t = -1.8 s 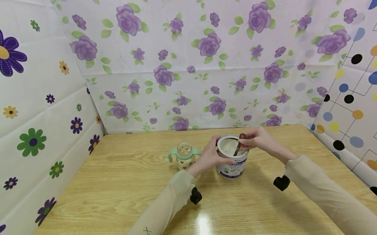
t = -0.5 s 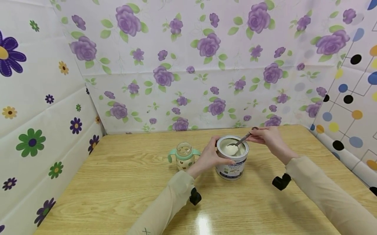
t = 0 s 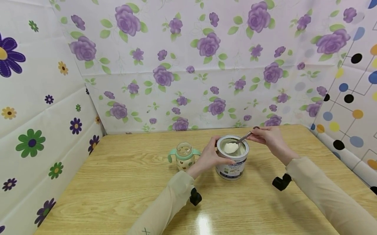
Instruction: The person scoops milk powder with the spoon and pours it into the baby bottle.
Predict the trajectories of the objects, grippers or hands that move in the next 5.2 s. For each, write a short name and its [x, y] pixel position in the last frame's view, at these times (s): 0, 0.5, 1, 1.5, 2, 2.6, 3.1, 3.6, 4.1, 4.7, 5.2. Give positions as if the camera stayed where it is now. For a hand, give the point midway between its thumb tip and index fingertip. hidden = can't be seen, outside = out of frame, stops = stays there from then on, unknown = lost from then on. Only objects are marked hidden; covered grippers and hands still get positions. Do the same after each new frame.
brown measuring spoon: [239, 142] [239, 140] [237, 134] [227, 130] [212, 131] [199, 134] [195, 135] [193, 135] [192, 135] [190, 137] [189, 139]
left hand: [226, 148] [224, 146] [215, 137] [197, 130] [181, 133] [178, 143] [181, 147] stops
right hand: [247, 130] [250, 128] [248, 124] [238, 120] [222, 119] [209, 121] [204, 121] [201, 122] [198, 121] [193, 125] [193, 127]

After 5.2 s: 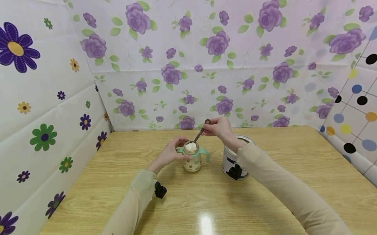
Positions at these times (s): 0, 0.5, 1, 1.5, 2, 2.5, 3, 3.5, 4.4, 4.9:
brown measuring spoon: [197, 138] [197, 139] [197, 139] [198, 142] [198, 141] [199, 142] [199, 141] [199, 135] [220, 126] [242, 125]
right hand: [201, 125] [200, 126] [200, 129] [202, 132] [203, 132] [204, 132] [205, 130] [206, 125] [228, 113] [245, 111]

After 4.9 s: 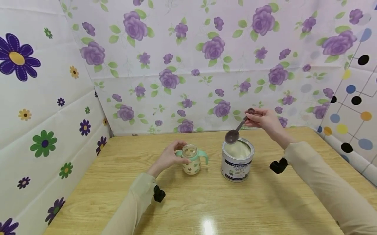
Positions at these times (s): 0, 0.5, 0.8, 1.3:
brown measuring spoon: [239, 127] [243, 140] [242, 143] [239, 146]
right hand: [242, 113] [242, 124] [240, 128] [236, 131]

